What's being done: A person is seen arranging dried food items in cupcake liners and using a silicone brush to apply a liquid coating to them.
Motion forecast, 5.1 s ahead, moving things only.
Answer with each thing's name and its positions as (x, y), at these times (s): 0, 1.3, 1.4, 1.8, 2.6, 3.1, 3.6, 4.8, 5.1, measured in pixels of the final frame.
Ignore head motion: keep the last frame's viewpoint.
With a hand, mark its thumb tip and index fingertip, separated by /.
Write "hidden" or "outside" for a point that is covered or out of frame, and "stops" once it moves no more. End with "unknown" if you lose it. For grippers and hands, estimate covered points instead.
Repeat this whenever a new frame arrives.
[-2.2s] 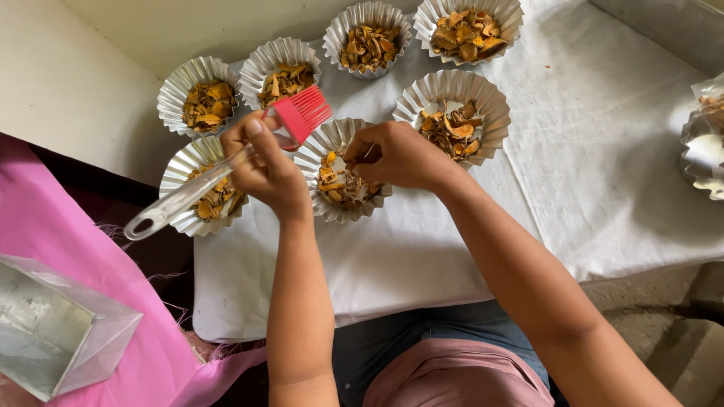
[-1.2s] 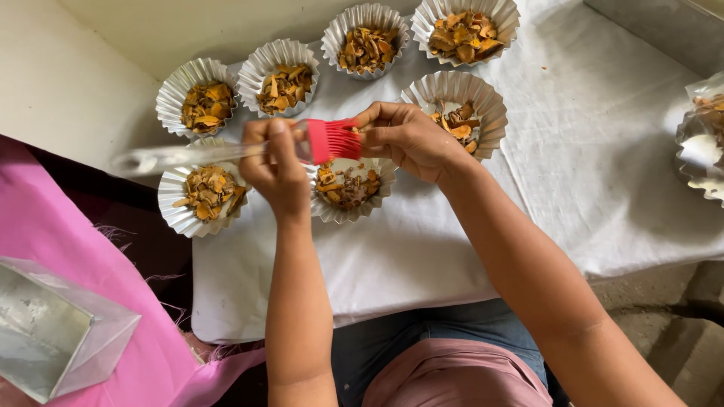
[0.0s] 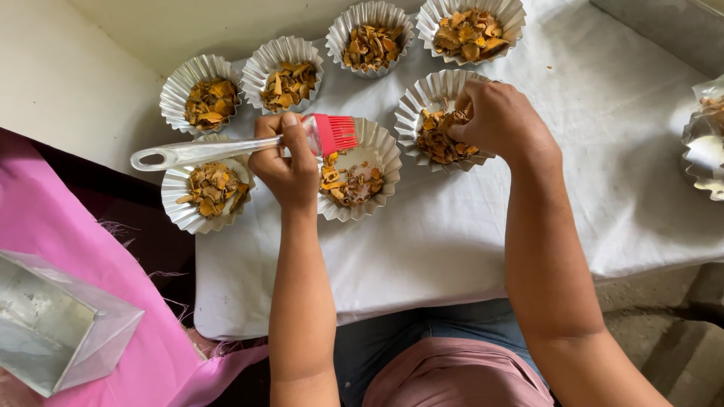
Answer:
red silicone brush with clear handle: (246, 146) (230, 165) (229, 165) (231, 163) (234, 163) (228, 150) (229, 155) (245, 151) (244, 152)
left hand: (290, 114)/(303, 123) (261, 121)/(271, 120) (261, 121)/(272, 120) (260, 120)/(271, 120) (262, 120)/(274, 121) (245, 123)/(260, 121) (261, 123)/(277, 124) (279, 115)/(292, 121) (278, 116)/(291, 121)
right hand: (452, 132)/(462, 115) (360, 180)/(369, 178) (361, 179)/(371, 179) (375, 187)/(376, 184) (371, 186)/(374, 184) (350, 142)/(346, 135) (356, 133)/(347, 126) (447, 129)/(448, 124) (440, 127)/(442, 110)

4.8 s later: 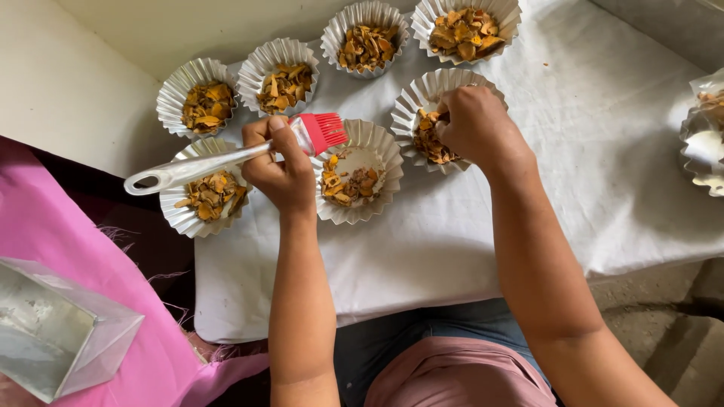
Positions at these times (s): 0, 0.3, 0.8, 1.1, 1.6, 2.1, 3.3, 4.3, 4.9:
red silicone brush with clear handle: (240, 156) (238, 157) (216, 176) (218, 175) (223, 165) (223, 168) (241, 175) stops
pinch of dried orange slices: hidden hidden hidden hidden (340, 151) (353, 133) hidden hidden hidden
left hand: (273, 119)/(286, 125) (271, 120)/(285, 125) (237, 135)/(247, 127) (243, 129)/(253, 124) (253, 124)/(266, 122) (261, 129)/(277, 128) (271, 133)/(281, 132) (265, 129)/(275, 130) (267, 129)/(278, 130)
right hand: (443, 129)/(444, 125) (436, 128)/(437, 111) (333, 200)/(331, 171) (348, 194)/(349, 181) (342, 150)/(340, 145) (353, 120)/(349, 117) (453, 112)/(441, 115) (341, 186)/(338, 168) (354, 179)/(356, 169)

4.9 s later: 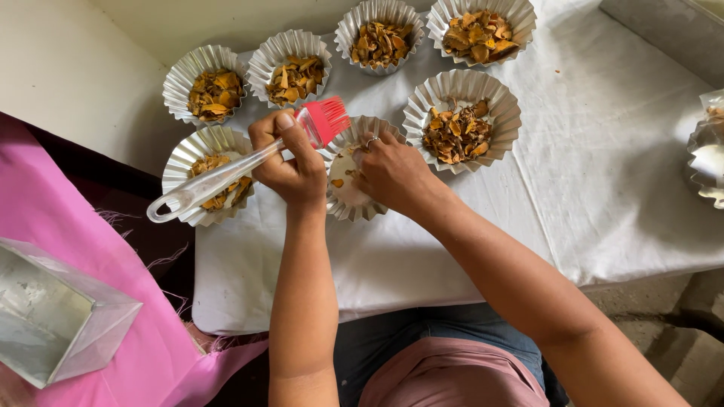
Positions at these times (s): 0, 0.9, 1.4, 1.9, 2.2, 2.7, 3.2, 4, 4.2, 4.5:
red silicone brush with clear handle: (251, 162) (249, 133) (248, 134) (242, 136) (245, 137) (235, 147) (237, 145) (241, 143) (246, 140) (256, 147)
pinch of dried orange slices: hidden hidden hidden hidden hidden hidden hidden (372, 154) (367, 135) (372, 122)
left hand: (284, 116)/(294, 118) (300, 109)/(315, 114) (290, 106)/(307, 112) (280, 109)/(292, 116) (284, 108)/(296, 113) (269, 109)/(283, 110) (273, 110)/(287, 112) (276, 109)/(293, 112) (289, 109)/(305, 115) (309, 119)/(322, 125)
right hand: (362, 174)/(364, 164) (368, 113)/(366, 111) (363, 124)/(359, 123) (452, 81)/(459, 92) (452, 109)/(449, 108) (366, 174)/(362, 157) (369, 194)/(380, 173) (373, 156)/(367, 150) (364, 137)/(358, 129) (369, 122)/(367, 111)

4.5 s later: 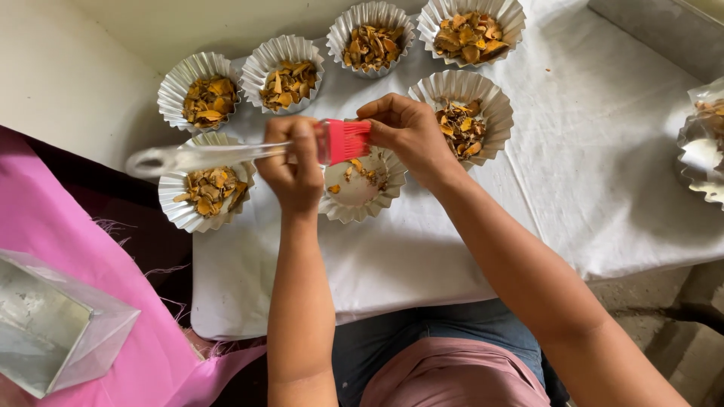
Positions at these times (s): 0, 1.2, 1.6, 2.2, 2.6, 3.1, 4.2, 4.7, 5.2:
red silicone brush with clear handle: (249, 151) (227, 158) (227, 154) (229, 155) (230, 154) (232, 154) (228, 152) (227, 150) (220, 150)
pinch of dried orange slices: hidden hidden hidden hidden (352, 175) (354, 176) (395, 112) hidden hidden
left hand: (301, 123)/(314, 128) (261, 116)/(274, 116) (262, 116)/(275, 117) (264, 116)/(276, 116) (263, 116)/(276, 118) (267, 115)/(279, 116) (267, 124)/(285, 127) (258, 118)/(277, 121) (249, 115)/(268, 118)
right hand: (361, 124)/(358, 113) (364, 177)/(343, 168) (356, 177)/(350, 163) (378, 183)/(378, 181) (369, 183)/(372, 179) (371, 177)/(370, 178) (403, 111)/(398, 103) (398, 144)/(387, 136) (353, 180)/(356, 172)

